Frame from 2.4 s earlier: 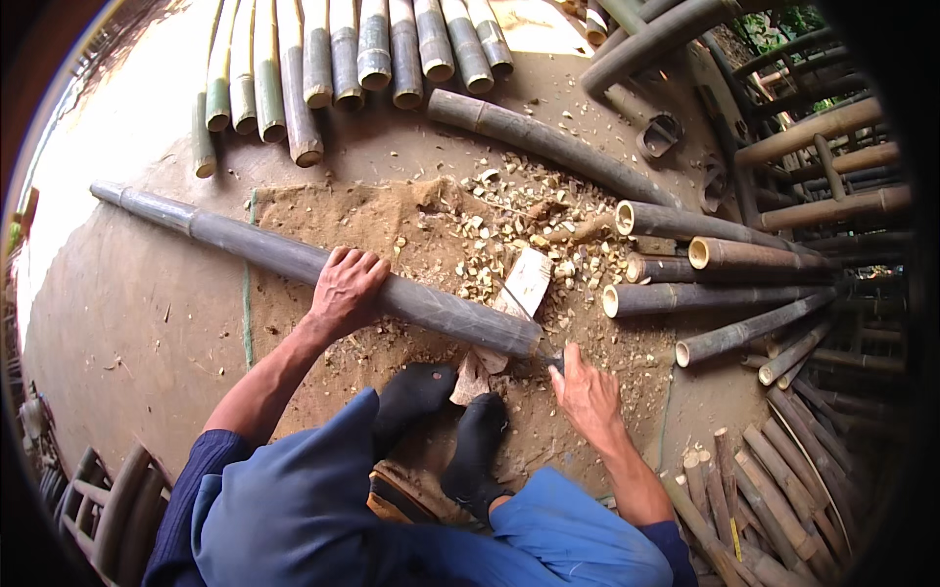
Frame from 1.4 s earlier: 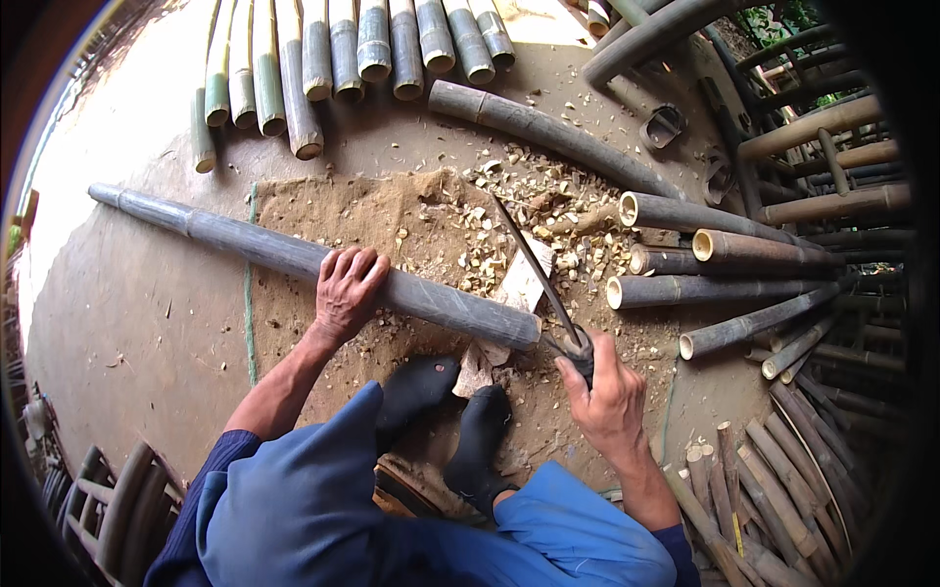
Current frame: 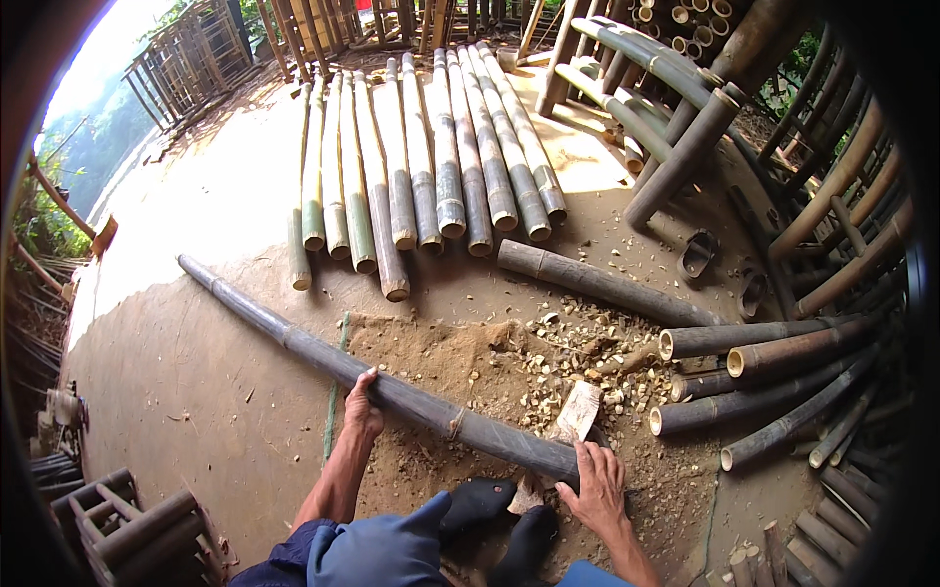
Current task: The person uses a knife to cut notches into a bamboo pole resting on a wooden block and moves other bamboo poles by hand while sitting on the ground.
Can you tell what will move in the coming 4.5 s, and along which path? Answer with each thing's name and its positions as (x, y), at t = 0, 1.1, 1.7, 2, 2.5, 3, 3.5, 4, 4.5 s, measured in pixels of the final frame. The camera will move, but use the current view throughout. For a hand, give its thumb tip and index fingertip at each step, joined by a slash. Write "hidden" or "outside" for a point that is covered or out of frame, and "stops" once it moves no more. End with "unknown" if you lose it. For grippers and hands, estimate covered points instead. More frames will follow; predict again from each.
long dark gray bamboo pole: (385, 390) (465, 297) (471, 290) (458, 279) (441, 262) (403, 204) (407, 159) stops
left hand: (372, 370)/(373, 370) (528, 428)/(524, 418) (508, 387)/(503, 370) (509, 487)/(521, 463) (493, 438)/(490, 424) (419, 340)/(437, 344) (456, 272)/(459, 279) (408, 303)/(388, 300) (399, 277)/(381, 274)
right hand: (564, 490)/(583, 444) (584, 570)/(620, 547) (560, 554)/(595, 538) (529, 490)/(544, 458) (540, 514)/(543, 502) (507, 537)/(505, 539) (514, 528)/(507, 535) stops

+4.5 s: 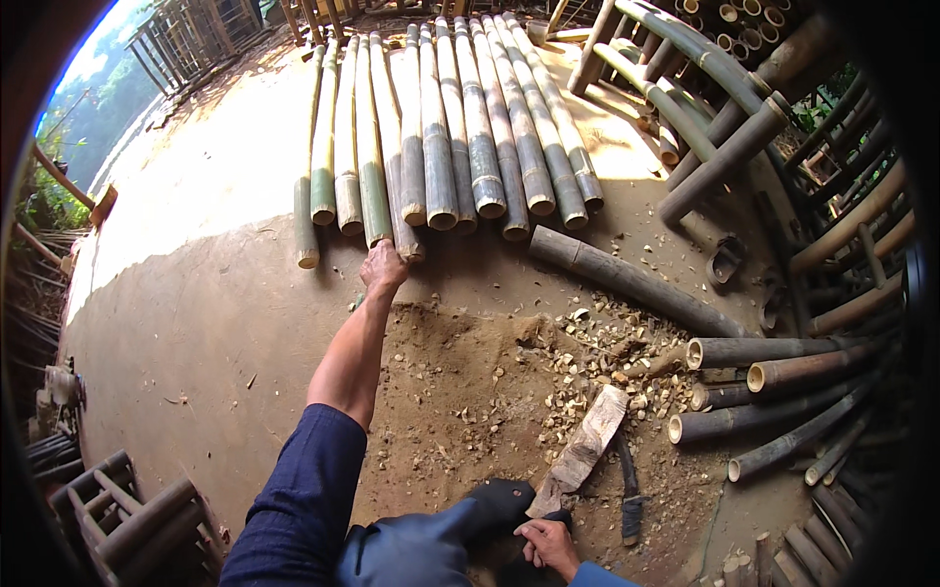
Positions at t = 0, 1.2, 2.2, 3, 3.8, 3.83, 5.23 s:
left hand: (410, 255)/(390, 251) (495, 445)/(486, 432) stops

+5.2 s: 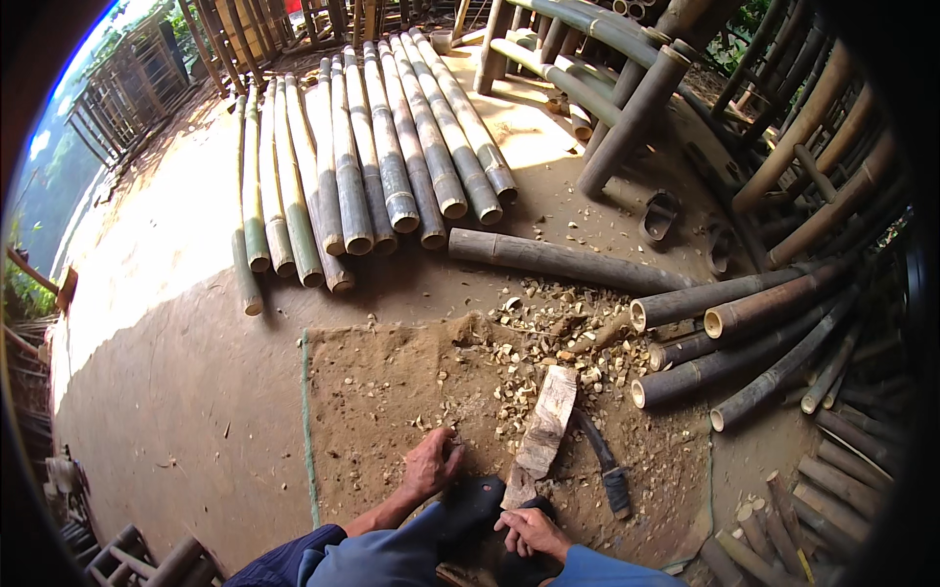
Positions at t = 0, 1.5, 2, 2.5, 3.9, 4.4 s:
long knife with dark handle: (605, 459) (644, 482) (647, 490) stops
long gray-brown bamboo pole: (712, 342) (712, 342) (712, 342) (712, 342) (711, 346) (817, 321)
left hand: (465, 452)/(456, 436) (489, 505)/(488, 498) (486, 502)/(481, 498) (480, 503)/(475, 500) (491, 505)/(487, 501) (495, 502)/(491, 497)
right hand: (505, 514)/(497, 529) (636, 482)/(657, 476) (706, 380)/(721, 392) (731, 399)/(735, 418) (657, 354)/(655, 347) (753, 355)/(791, 316)

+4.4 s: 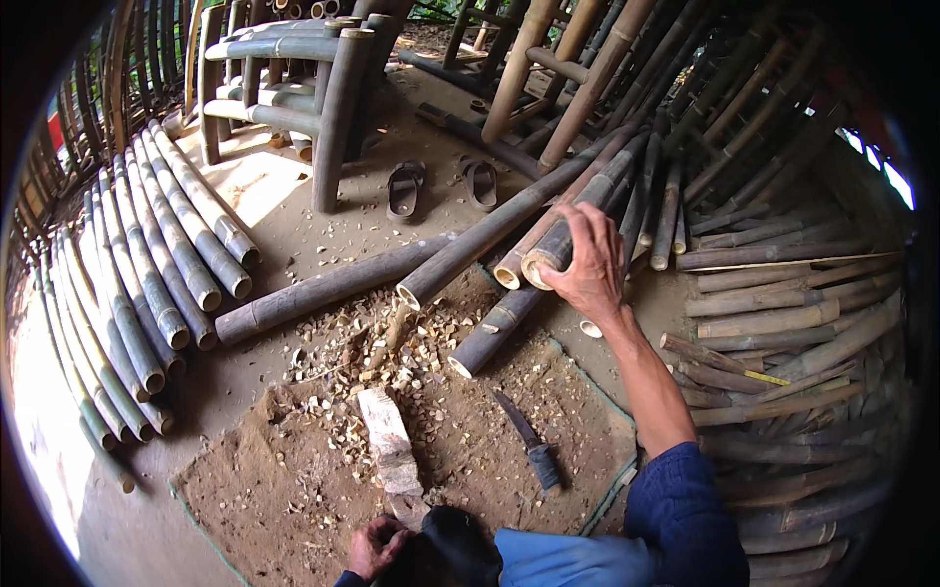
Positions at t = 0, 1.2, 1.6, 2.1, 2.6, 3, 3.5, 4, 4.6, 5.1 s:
long knife with dark handle: (530, 437) (530, 437) (530, 437) (530, 437) (530, 437) (530, 437) (530, 437) (530, 437) (560, 430) (400, 445)
long gray-brown bamboo pole: (595, 198) (550, 314) (458, 349) (392, 374) (407, 405) (351, 429) (244, 519) (207, 521) (205, 512) (232, 508)
left hand: (406, 534)/(401, 530) (447, 398)/(438, 389) (310, 534)/(293, 495) (187, 562)/(173, 542) (399, 445)/(365, 400) (314, 474)/(307, 445) (215, 518)/(205, 488) (304, 519)/(304, 493) (299, 492)/(292, 475) (291, 504)/(286, 490)
right hand: (545, 269)/(564, 211) (431, 475)/(398, 445) (438, 454)/(434, 447) (489, 393)/(490, 382) (480, 415)/(484, 402) (624, 314)/(648, 304) (598, 356)/(590, 371) (507, 437)/(512, 421) (558, 438)/(559, 427) (451, 472)/(447, 442)

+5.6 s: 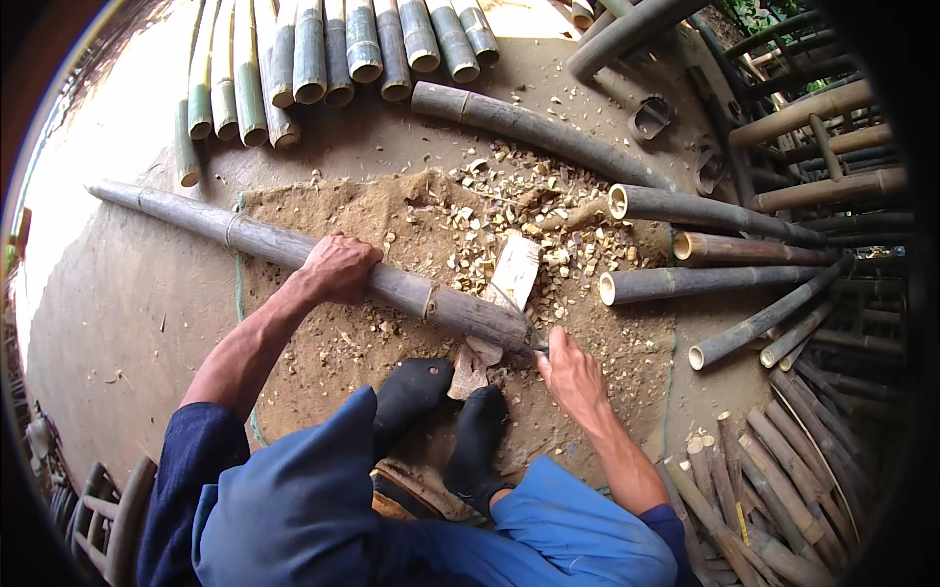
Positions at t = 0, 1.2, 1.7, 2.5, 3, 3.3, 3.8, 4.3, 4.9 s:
long knife with dark handle: (521, 320) (522, 319) (515, 295) (523, 313) (538, 310) (527, 323) (532, 304) (541, 322) (523, 308)
long gray-brown bamboo pole: (305, 255) (305, 268) (299, 272) (299, 275) (304, 267) (300, 271) (292, 272) (300, 269) (292, 272)
right hand: (541, 356)/(557, 349) (544, 353)/(558, 335) (537, 348)/(557, 338) (535, 347)/(555, 340) (561, 352)/(573, 345) (544, 355)/(563, 350) (547, 353)/(568, 334) (557, 356)/(572, 352) (545, 361)/(564, 350)

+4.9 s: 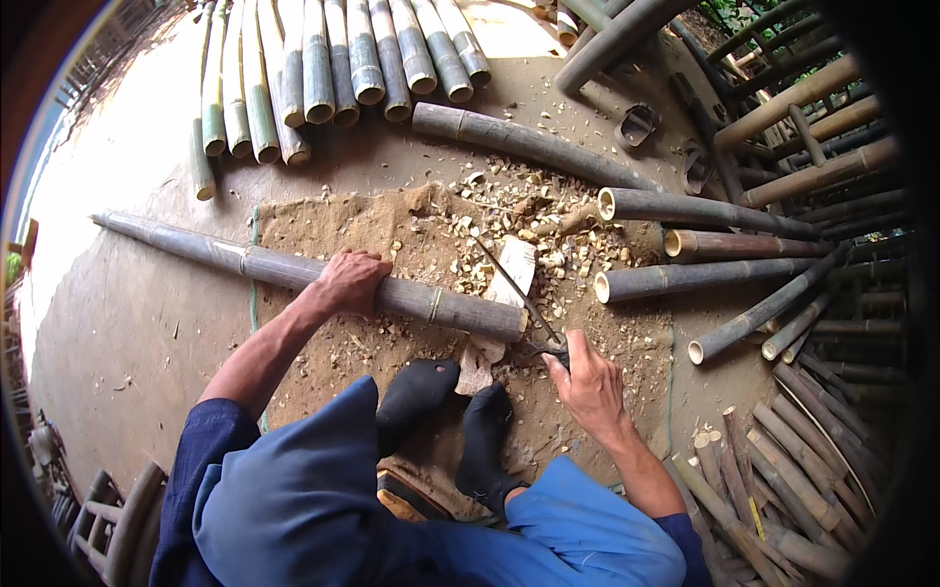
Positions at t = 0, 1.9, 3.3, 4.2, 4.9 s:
long knife with dark handle: (529, 304) (515, 295) (514, 292) (535, 319) (553, 328)

